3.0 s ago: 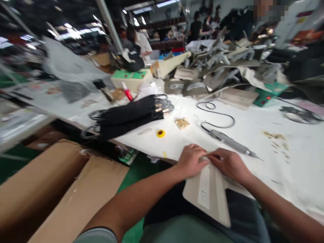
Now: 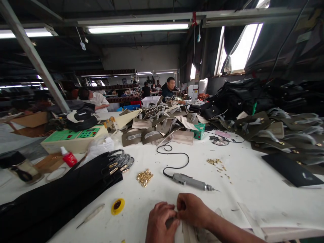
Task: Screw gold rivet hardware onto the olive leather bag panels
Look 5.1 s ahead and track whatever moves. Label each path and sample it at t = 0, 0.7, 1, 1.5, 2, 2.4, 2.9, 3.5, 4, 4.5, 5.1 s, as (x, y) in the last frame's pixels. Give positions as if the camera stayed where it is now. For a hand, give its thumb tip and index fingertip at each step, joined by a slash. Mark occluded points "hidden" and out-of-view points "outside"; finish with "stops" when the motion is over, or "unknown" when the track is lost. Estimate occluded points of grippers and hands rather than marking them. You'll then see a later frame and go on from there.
grey electric screwdriver: (191, 182) (191, 182) (191, 182) (191, 182) (191, 182) (191, 182) (190, 182) (193, 178) (188, 185) (187, 189) (180, 198)
olive leather bag panel with handle: (183, 234) (184, 238) (184, 239) (184, 236) (184, 236) (184, 235) outside outside outside outside outside
left hand: (174, 221)/(176, 218) (175, 220)/(177, 220) (175, 221)/(177, 220) (174, 220)/(176, 219) (174, 220)/(176, 220) (173, 220)/(176, 219) (175, 221)/(179, 219) (181, 222)/(181, 219) (181, 221)/(180, 219) (181, 221)/(181, 219) (175, 221)/(179, 212)
right hand: (182, 217)/(179, 212) (182, 217)/(178, 213) (183, 217)/(178, 212) (183, 217)/(178, 213) (183, 217)/(178, 213) (182, 214)/(178, 210) (191, 187)/(190, 179) (182, 185)/(185, 187) (174, 192)/(180, 201) (172, 201)/(178, 207) (168, 205)/(175, 209)

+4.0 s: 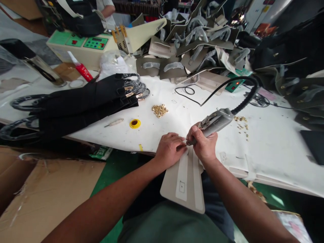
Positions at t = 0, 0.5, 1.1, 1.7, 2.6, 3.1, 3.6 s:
grey electric screwdriver: (212, 126) (208, 128) (196, 133) (195, 130) (194, 94) (197, 120) (207, 130)
olive leather bag panel with handle: (184, 179) (184, 180) (181, 177) (183, 160) (184, 162) (186, 159) (189, 161)
left hand: (185, 148)/(186, 147) (185, 147)/(186, 146) (182, 146)/(187, 142) (181, 146)/(187, 139) (180, 147)/(184, 144) (180, 146)/(184, 136) (185, 152)/(190, 141)
right hand: (192, 127)/(194, 136) (188, 133)/(191, 139) (182, 135)/(187, 139) (177, 137)/(185, 139) (170, 111)/(175, 108) (195, 123)/(195, 117) (204, 141)/(203, 131)

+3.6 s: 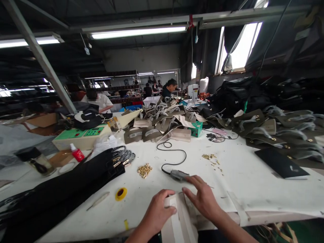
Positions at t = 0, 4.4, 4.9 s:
olive leather bag panel with handle: (178, 221) (170, 205) (176, 194)
right hand: (184, 190)/(183, 180) (176, 225)/(173, 221) (192, 208)/(189, 193)

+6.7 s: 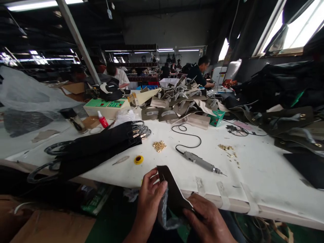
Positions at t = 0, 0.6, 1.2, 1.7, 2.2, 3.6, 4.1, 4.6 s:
olive leather bag panel with handle: (175, 196) (153, 198) (158, 197) (163, 197) (174, 192) (180, 176) (181, 186) (179, 198)
gold rivet fitting: hidden hidden (164, 144) (173, 144) (192, 155) (186, 175) hidden hidden
left hand: (164, 179)/(157, 170) (150, 187)/(155, 185) unknown
right hand: (186, 212)/(181, 216) (166, 152)/(166, 150) (165, 146)/(164, 147) (175, 142)/(174, 141) (193, 158)/(193, 154) (192, 183)/(188, 181) unknown

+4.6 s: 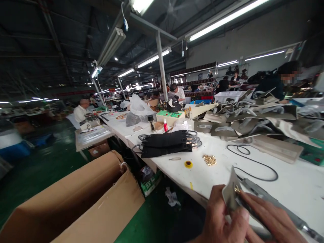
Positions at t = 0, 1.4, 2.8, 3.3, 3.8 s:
olive leather bag panel with handle: (233, 196) outside (239, 198) (238, 195) (237, 192)
left hand: (246, 213)/(241, 198) (243, 223)/(222, 187) (236, 199)/(239, 197) unknown

